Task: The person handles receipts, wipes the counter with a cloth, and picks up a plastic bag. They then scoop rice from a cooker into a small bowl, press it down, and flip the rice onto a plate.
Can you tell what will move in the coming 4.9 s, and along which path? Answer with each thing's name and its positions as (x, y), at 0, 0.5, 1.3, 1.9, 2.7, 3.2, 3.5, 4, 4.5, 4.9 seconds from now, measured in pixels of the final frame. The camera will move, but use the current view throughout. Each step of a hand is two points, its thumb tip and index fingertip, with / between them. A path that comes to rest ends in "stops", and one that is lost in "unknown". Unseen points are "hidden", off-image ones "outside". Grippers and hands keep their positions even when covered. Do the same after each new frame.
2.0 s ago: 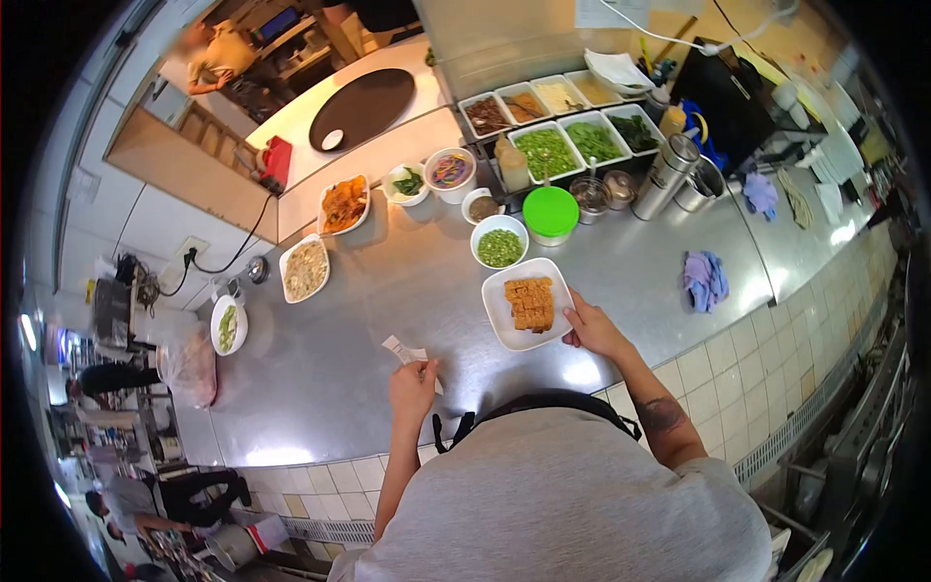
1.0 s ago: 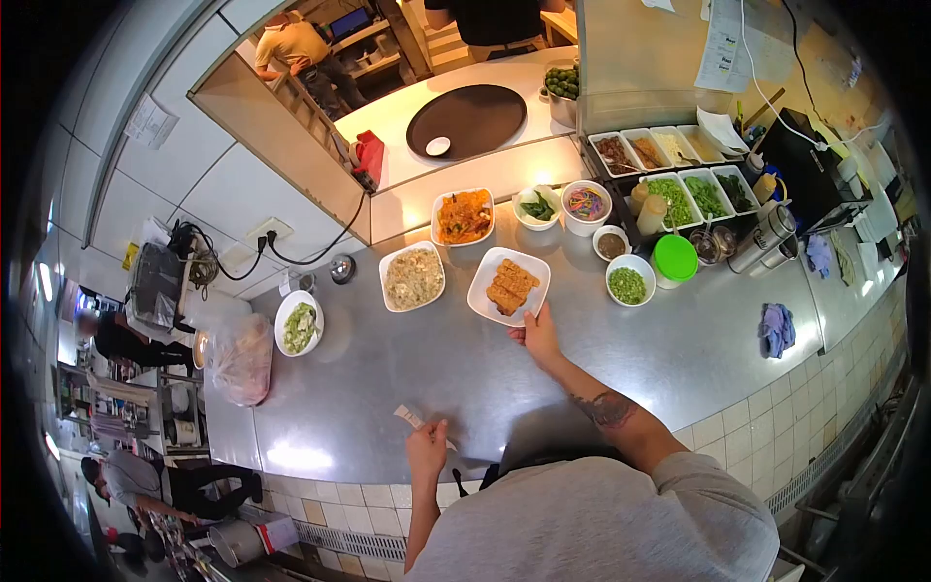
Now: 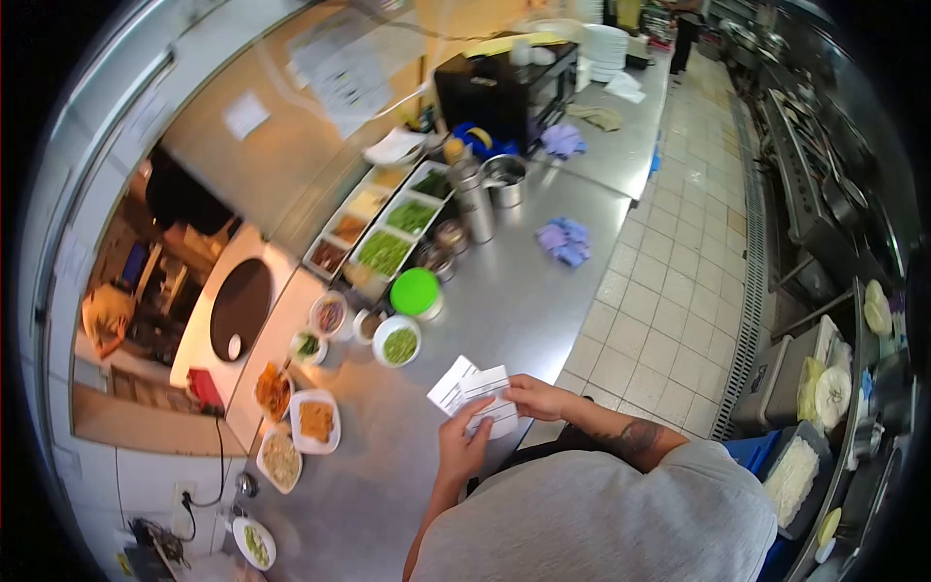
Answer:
white paper receipts: (474, 396) (688, 226) (769, 175) (742, 86) (724, 56) (698, 35) (683, 23) (669, 11) outside outside
lavender-blue wiping cloth: (563, 240) (568, 236) (650, 143) (698, 130) (714, 78) (696, 60) (681, 45) (673, 35) (679, 43) (689, 52)
left hand: (488, 419)/(490, 398) (602, 255)/(583, 226) (668, 138)/(666, 134) (707, 106)/(706, 111) (715, 56)/(715, 59) (692, 39)/(692, 42) (677, 27)/(677, 28) (665, 16)/(662, 17) (677, 28)/(675, 31) (684, 37)/(683, 39)
right hand: (501, 390)/(482, 390) (687, 240)/(682, 238) (766, 179)/(766, 181) (743, 94)/(739, 95) (729, 64)/(728, 65) (698, 38)/(695, 36) (683, 28)/(678, 26) (668, 12)/(666, 13) outside outside

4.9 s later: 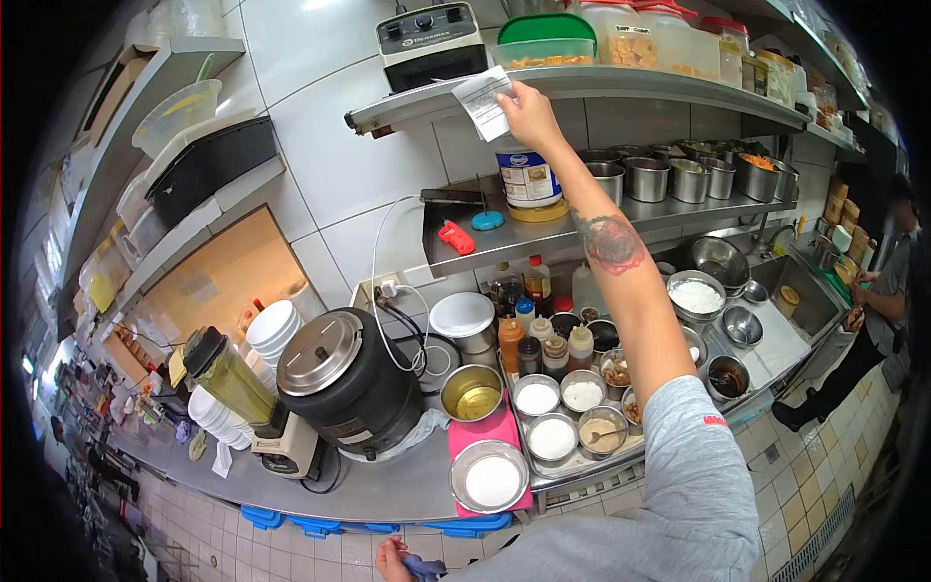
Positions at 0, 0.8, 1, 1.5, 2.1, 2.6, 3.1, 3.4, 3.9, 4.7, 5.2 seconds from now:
white paper receipts: (486, 102) (518, 109) (501, 117) hidden hidden hidden hidden hidden hidden hidden hidden
lavender-blue wiping cloth: (423, 566) (410, 561) (389, 552) (343, 544) outside (205, 564) (180, 551) (166, 546) (159, 505) (160, 453) (142, 442)
left hand: (384, 541)/(396, 541) (384, 553)/(372, 542) (357, 539)/(352, 534) (313, 552)/(298, 539) outside (188, 558)/(197, 554) (173, 552)/(176, 543) (152, 543)/(160, 539) (162, 534)/(162, 534) (171, 575)/(173, 579) (116, 459)/(116, 458)
right hand: (497, 98)/(499, 95) (550, 91)/(566, 92) (513, 162)/(502, 171) (359, 533)/(342, 520) (232, 560)/(235, 555) (219, 543)/(226, 542) (176, 537)/(183, 549) (164, 536)/(172, 548) (157, 497)/(159, 501) (158, 450)/(159, 440) (140, 439)/(141, 431)

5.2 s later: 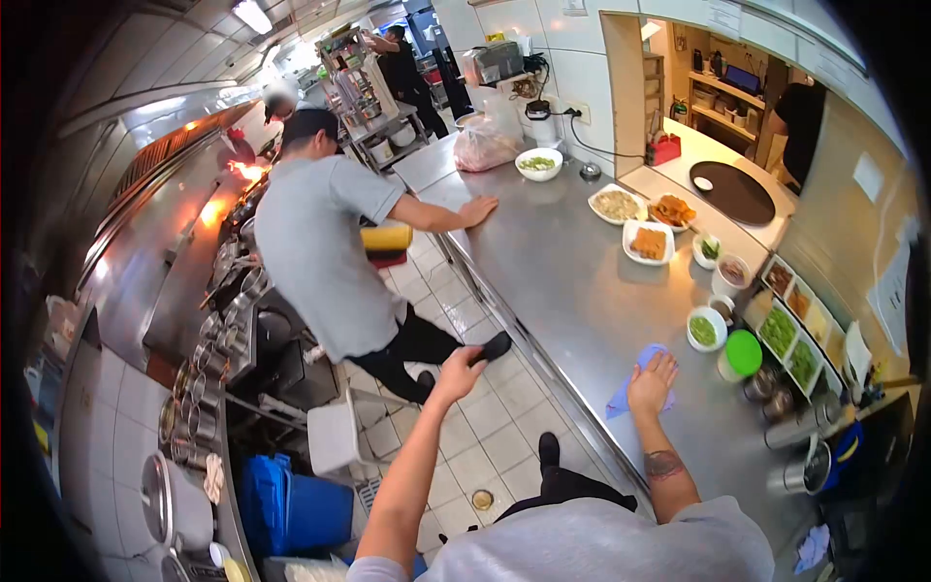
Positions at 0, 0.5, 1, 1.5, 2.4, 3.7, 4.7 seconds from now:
lavender-blue wiping cloth: (643, 383) (573, 284) (571, 253) (572, 248) (573, 251) (612, 336) (372, 482)
clear plastic bag of pink meat: (487, 143) (487, 143) (487, 143) (488, 138) (484, 159) (405, 507) outside
left hand: (484, 363)/(479, 348) (493, 162)/(484, 165) (515, 151)/(514, 166) (518, 130)/(512, 131) (480, 115)/(473, 118) (416, 504)/(413, 512) outside
right hand: (639, 368)/(664, 353) (564, 275)/(582, 258) (566, 251)/(576, 237) (568, 248)/(577, 234) (569, 248)/(578, 234) (611, 326)/(611, 306) (358, 482)/(362, 484)

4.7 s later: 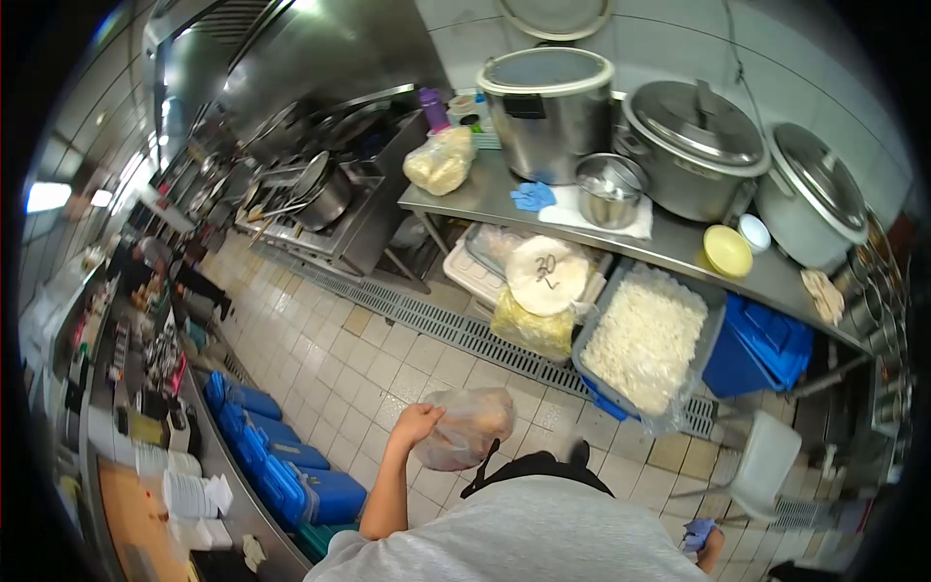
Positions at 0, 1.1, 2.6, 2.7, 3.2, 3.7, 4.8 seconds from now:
lavender-blue wiping cloth: (698, 537) (436, 161) (443, 161) (446, 168) (444, 169) (451, 309) outside
clear plastic bag of pink meat: (464, 426) (346, 318) (429, 142) (425, 138) (416, 143) hidden hidden
plastic bag of pale yellow food: (439, 160) (421, 151) (453, 154) (454, 160) (434, 148) (426, 168) hidden
left hand: (443, 410)/(435, 421) (320, 319)/(324, 333) (447, 143)/(447, 139) (436, 142)/(437, 135) (400, 180)/(404, 178) (404, 201)/(411, 205) (210, 546)/(203, 557)
right hand: (711, 524)/(707, 521) (426, 152)/(423, 132) (456, 146)/(460, 149) (458, 152)/(462, 156) (453, 156)/(461, 155) (460, 315)/(469, 312) outside

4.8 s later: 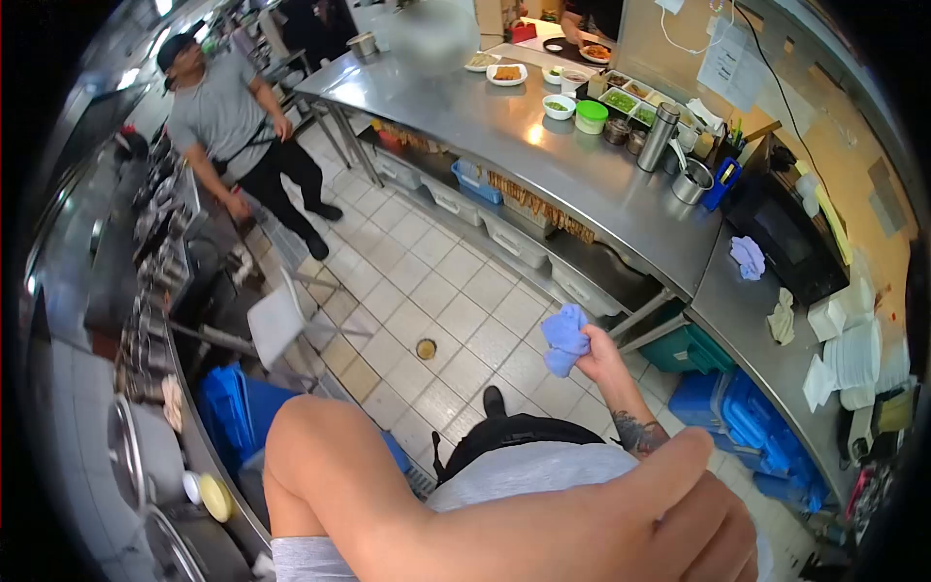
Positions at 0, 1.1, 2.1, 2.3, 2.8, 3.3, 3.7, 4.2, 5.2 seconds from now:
lavender-blue wiping cloth: (564, 338) (572, 149) (524, 65) (528, 59) (514, 88) (578, 155) (669, 219) (577, 163) (525, 121)
white square dish of fried rice: (482, 61) (482, 61) (482, 61) (482, 61) (489, 57) (516, 52) stops
left hand: (686, 555)/(714, 536) (486, 146)/(483, 140) (453, 89)/(456, 89) (473, 80)/(481, 78) (475, 46)/(488, 55) (494, 55)/(496, 62) (460, 99)/(457, 95) (467, 120)/(460, 109) (454, 98)/(447, 91)
right hand: (578, 327)/(566, 316) (554, 151)/(575, 139) (506, 65)/(527, 58) (512, 59)/(530, 53) (502, 90)/(514, 82) (562, 155)/(591, 152) (668, 206)/(690, 225) (557, 164)/(572, 150) (500, 130)/(525, 112)

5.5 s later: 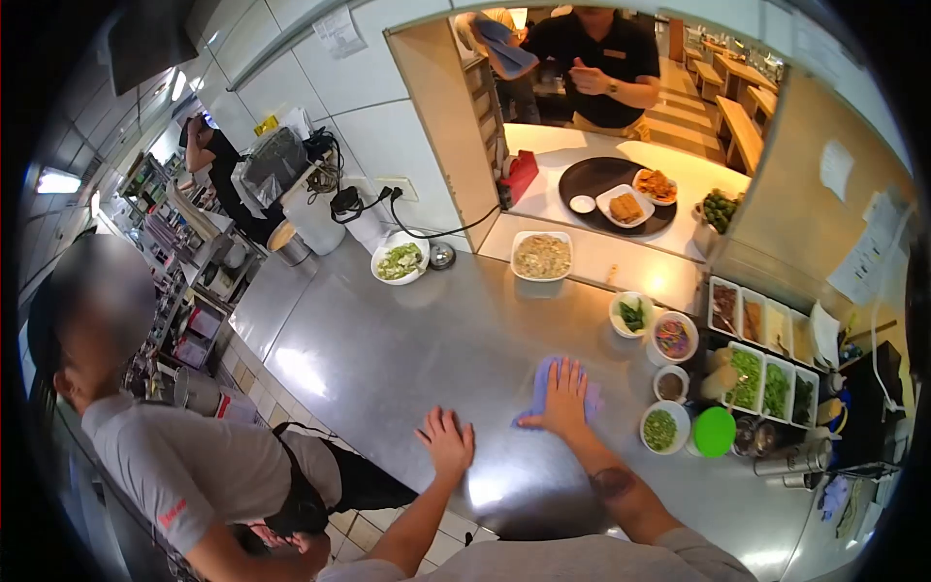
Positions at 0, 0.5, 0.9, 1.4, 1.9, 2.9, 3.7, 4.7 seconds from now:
lavender-blue wiping cloth: (561, 393) (424, 307) (458, 395) (640, 571) (809, 561) (803, 548) stops
white charging cable: (873, 320) (873, 320) (873, 320) (873, 320) (873, 320) (861, 340) hidden hidden
left hand: (469, 427)/(450, 414) (470, 425)/(449, 411) (441, 428)/(421, 418) (507, 467)/(497, 452) (635, 517)/(634, 508) (652, 525)/(653, 520) (750, 508)/(749, 503) unknown
right hand: (522, 422)/(559, 364) (402, 321)/(408, 286) (439, 408)/(434, 403) outside/(616, 572) (796, 569)/(817, 557) (883, 394)/(894, 379) unknown

